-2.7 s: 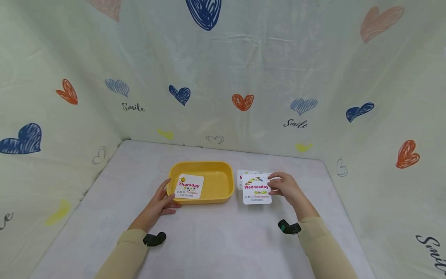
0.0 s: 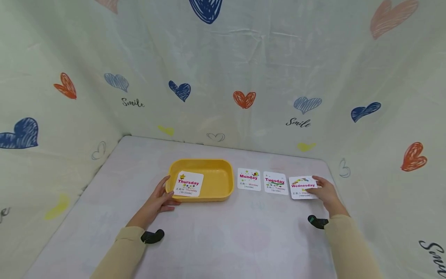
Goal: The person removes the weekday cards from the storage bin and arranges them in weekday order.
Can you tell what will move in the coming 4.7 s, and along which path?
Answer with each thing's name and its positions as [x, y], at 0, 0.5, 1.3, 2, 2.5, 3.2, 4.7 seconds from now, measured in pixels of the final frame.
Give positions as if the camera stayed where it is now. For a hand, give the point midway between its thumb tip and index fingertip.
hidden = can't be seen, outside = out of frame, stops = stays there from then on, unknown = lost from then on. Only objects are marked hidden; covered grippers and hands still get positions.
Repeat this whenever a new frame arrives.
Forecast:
right hand: [311, 185] [312, 183] [313, 185] [312, 187] [312, 188] [313, 184] [247, 176]

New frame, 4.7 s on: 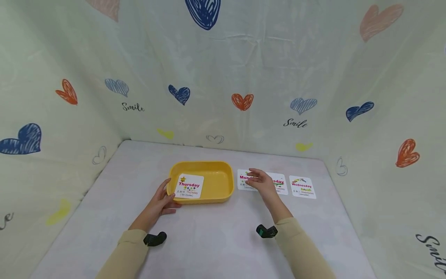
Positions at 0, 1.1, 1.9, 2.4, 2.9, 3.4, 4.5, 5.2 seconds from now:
white Thursday card: [189, 187] [189, 187] [189, 187] [189, 187] [189, 186] [189, 186] [192, 182] [192, 177]
right hand: [246, 176] [199, 181] [193, 184] [194, 184] [196, 182] [196, 183] [200, 179] [201, 171]

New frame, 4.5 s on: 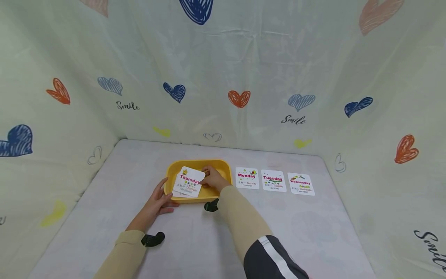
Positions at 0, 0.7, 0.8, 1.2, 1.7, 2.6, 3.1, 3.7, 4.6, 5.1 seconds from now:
white Thursday card: [190, 181] [190, 176] [189, 175] [193, 170] [208, 173] [234, 180] [243, 189] [248, 198] [247, 203] [248, 204]
right hand: [197, 178] [198, 170] [198, 168] [202, 162] [218, 164] [244, 171] [253, 180] [256, 190] [255, 196] [255, 197]

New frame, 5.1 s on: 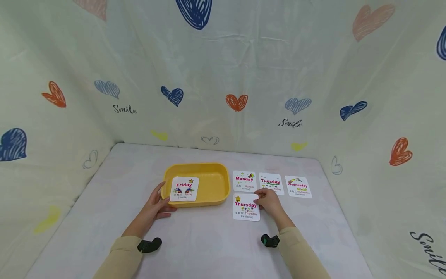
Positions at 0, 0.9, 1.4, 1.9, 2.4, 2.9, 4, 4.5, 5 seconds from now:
right hand: [253, 200] [252, 200] [253, 200] [243, 190] [222, 185] [204, 188] [192, 186] stops

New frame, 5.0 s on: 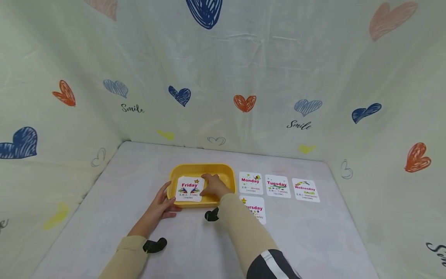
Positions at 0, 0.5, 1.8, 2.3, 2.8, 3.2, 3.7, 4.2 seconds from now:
white Friday card: [190, 189] [191, 189] [198, 188] [198, 183] [206, 182] [220, 182] [237, 186] [251, 195]
right hand: [197, 187] [199, 187] [207, 182] [208, 175] [216, 173] [231, 176] [249, 179] [262, 188]

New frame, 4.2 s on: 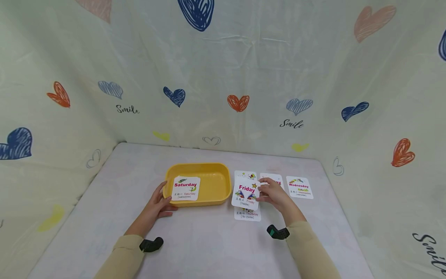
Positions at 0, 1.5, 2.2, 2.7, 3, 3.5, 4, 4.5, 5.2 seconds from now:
white Friday card: [246, 193] [273, 208] [277, 210] stops
right hand: [257, 186] [279, 206] stops

